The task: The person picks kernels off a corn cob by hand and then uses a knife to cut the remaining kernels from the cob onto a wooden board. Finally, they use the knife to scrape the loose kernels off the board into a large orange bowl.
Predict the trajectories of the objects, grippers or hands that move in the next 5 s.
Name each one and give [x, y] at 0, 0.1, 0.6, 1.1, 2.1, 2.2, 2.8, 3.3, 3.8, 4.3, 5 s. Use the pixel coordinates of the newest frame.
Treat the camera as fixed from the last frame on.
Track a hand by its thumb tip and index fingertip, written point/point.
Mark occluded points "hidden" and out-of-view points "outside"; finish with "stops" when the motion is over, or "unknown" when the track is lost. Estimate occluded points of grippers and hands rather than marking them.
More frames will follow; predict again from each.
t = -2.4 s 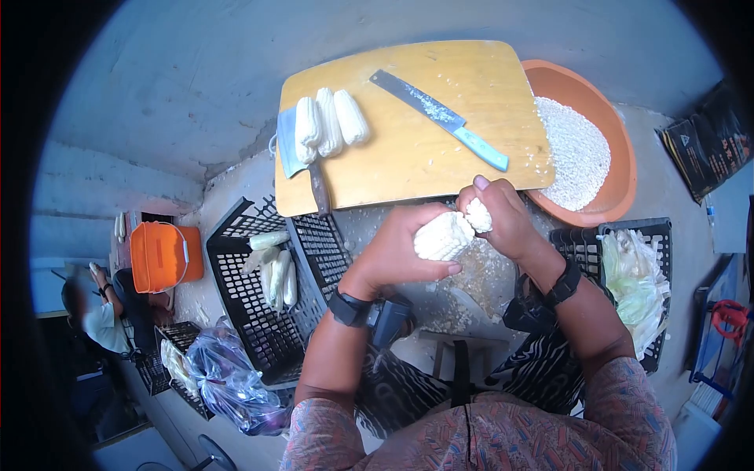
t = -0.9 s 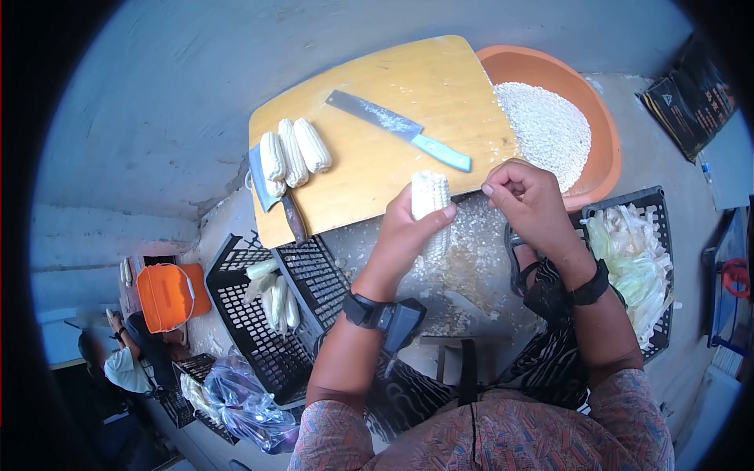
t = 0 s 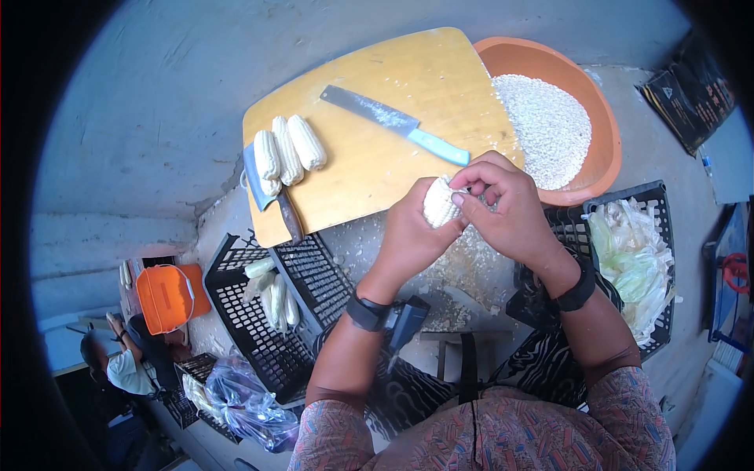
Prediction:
long white corn cob: [441, 203] [440, 204] [422, 197] [419, 204] [436, 184] [435, 184] [433, 192] [445, 183] [427, 184] [390, 184] [393, 193]
left hand: [465, 217]/[452, 189] [462, 219]/[448, 192] [446, 205]/[427, 192] [383, 183]/[412, 180] [405, 199]/[404, 193] [406, 200]/[407, 195] [421, 211]/[414, 186] [412, 207]/[410, 195] [410, 202]/[407, 187] [369, 193]/[393, 168] [373, 183]/[409, 171]
right hand: [462, 200]/[461, 187] [462, 198]/[462, 188] [465, 179]/[469, 190] [432, 223]/[437, 176] [463, 164]/[428, 166] [459, 167]/[428, 165] [460, 170]/[413, 181] [472, 157]/[414, 175] [456, 164]/[422, 160] [454, 178]/[451, 194] [425, 200]/[427, 190]

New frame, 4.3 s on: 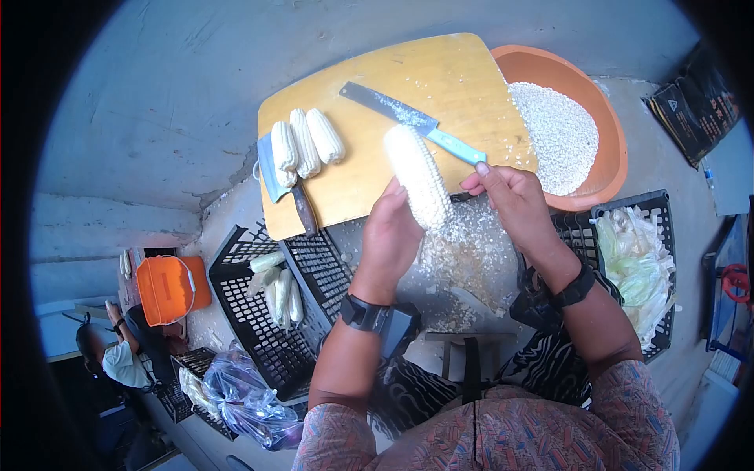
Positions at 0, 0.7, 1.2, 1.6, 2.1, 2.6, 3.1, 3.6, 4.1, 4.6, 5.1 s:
long white corn cob: [417, 178] [418, 188] [410, 168] [390, 161] [397, 143] [413, 137] [391, 143] [405, 135] [406, 129] stops
knife with light blue handle: [412, 119] [412, 119] [397, 108] [394, 112] [411, 100] [442, 92] [422, 111] [422, 141] [413, 131] [406, 125] [427, 158]
left hand: [397, 185]/[420, 163] [399, 176]/[435, 167] [419, 183]/[401, 163] [395, 173]/[377, 149] [401, 146]/[380, 139] [418, 151]/[390, 148] [383, 132]/[362, 134] [390, 105]/[378, 112] stops
right hand: [479, 175]/[474, 191] [452, 195]/[453, 186] [458, 157]/[458, 135] [457, 163]/[457, 140] [453, 140]/[454, 129] [487, 152]/[485, 135] [484, 176]/[481, 161] [474, 221]/[479, 206] [462, 204]/[462, 193] [439, 182]/[442, 175] [470, 237]/[476, 224]

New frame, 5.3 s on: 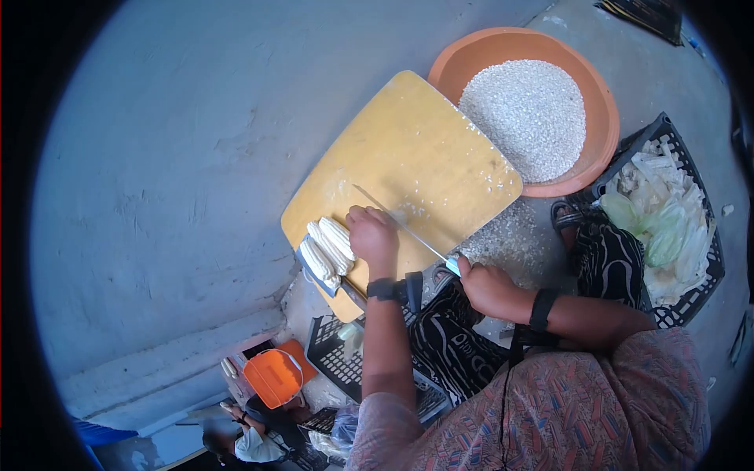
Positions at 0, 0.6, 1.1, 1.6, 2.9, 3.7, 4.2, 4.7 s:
long white corn cob: [394, 219] [390, 220] [395, 225] [389, 231] [390, 242] stops
knife with light blue handle: [409, 231] [398, 216] [397, 217] [399, 214] [387, 231] [390, 222] [389, 230] [397, 236]
left hand: [369, 208]/[366, 217] [369, 206]/[365, 214] [371, 212]/[366, 219] [368, 226]/[362, 235] [502, 268]/[498, 262] [527, 258]/[525, 251] [497, 219]/[494, 221] [525, 252]/[526, 246]
right hand: [469, 281]/[470, 271] [456, 262]/[460, 251] [443, 250]/[446, 251] [454, 239]/[453, 236] [450, 241]/[438, 224] [457, 233]/[442, 217] [440, 231]/[438, 229] [433, 276]/[421, 237]

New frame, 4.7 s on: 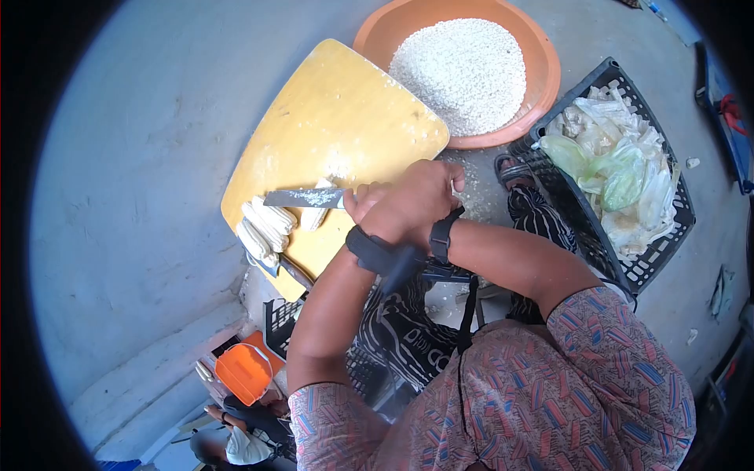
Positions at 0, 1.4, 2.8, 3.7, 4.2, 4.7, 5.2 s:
long white corn cob: [316, 206] [313, 174] [332, 176] [342, 177] [340, 172] [345, 184] [343, 180]
knife with light blue handle: [311, 198] [323, 169] [354, 184] [359, 182] [340, 154] [352, 180] [343, 176]
left hand: [452, 200]/[453, 193] [316, 184]/[294, 179] [298, 166]/[300, 180] [325, 159]/[317, 171] [331, 167]/[318, 172] [327, 175]/[324, 181] [321, 171]/[317, 178]
right hand: [353, 236]/[338, 197] [384, 195]/[386, 182] [414, 226]/[415, 206] [417, 239]/[423, 221] [396, 196]/[393, 189] [418, 234]/[424, 217] [403, 228]/[409, 215]

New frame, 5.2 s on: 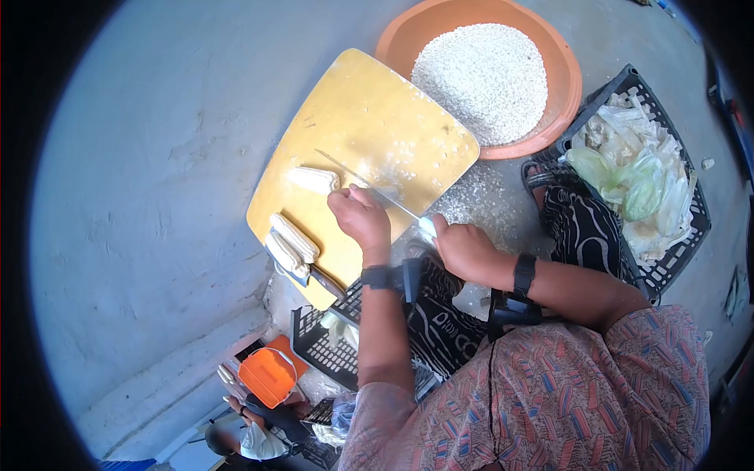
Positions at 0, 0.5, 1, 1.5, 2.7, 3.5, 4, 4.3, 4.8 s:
knife with light blue handle: [377, 192] [391, 195] [370, 179] [366, 177] [366, 173] [373, 185] [378, 190] [365, 181] [384, 189]
right hand: [437, 242]/[443, 229] [453, 243]/[455, 235] [427, 218]/[428, 214] [424, 215]/[426, 206] [416, 209]/[416, 200] [434, 235]/[438, 222] [436, 247]/[443, 232] [417, 229]/[423, 216] [445, 239]/[446, 229]

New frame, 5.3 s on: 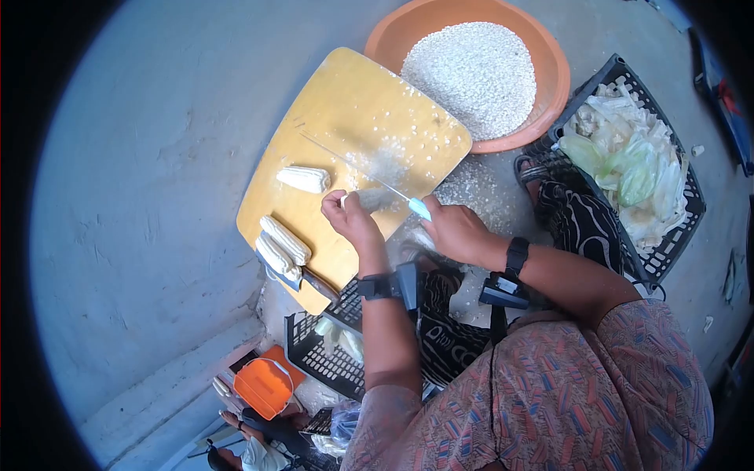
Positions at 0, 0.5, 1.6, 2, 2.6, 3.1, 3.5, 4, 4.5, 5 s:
long white corn cob: [369, 199] [369, 196] [364, 177] [352, 190] [355, 189] stops
knife with light blue handle: [366, 175] [372, 190] [354, 164] [358, 172] [361, 176] [357, 181] [353, 165] [359, 168] [355, 176] [354, 173]
left hand: [343, 192]/[345, 195] [343, 186]/[348, 195] [344, 169]/[348, 177] [318, 189]/[328, 194] [331, 186]/[329, 188] [340, 181]/[338, 190] [348, 174]/[346, 181] [339, 174]/[337, 184] [338, 181]/[327, 175] [333, 175]/[331, 177]
right hand: [430, 223]/[433, 208] [436, 244]/[443, 231] [408, 205]/[409, 202] [413, 213]/[418, 202] [420, 219]/[425, 207] [424, 226]/[428, 212] [410, 198]/[409, 190] [415, 204]/[419, 196] [424, 219]/[430, 205] [423, 214]/[426, 203]

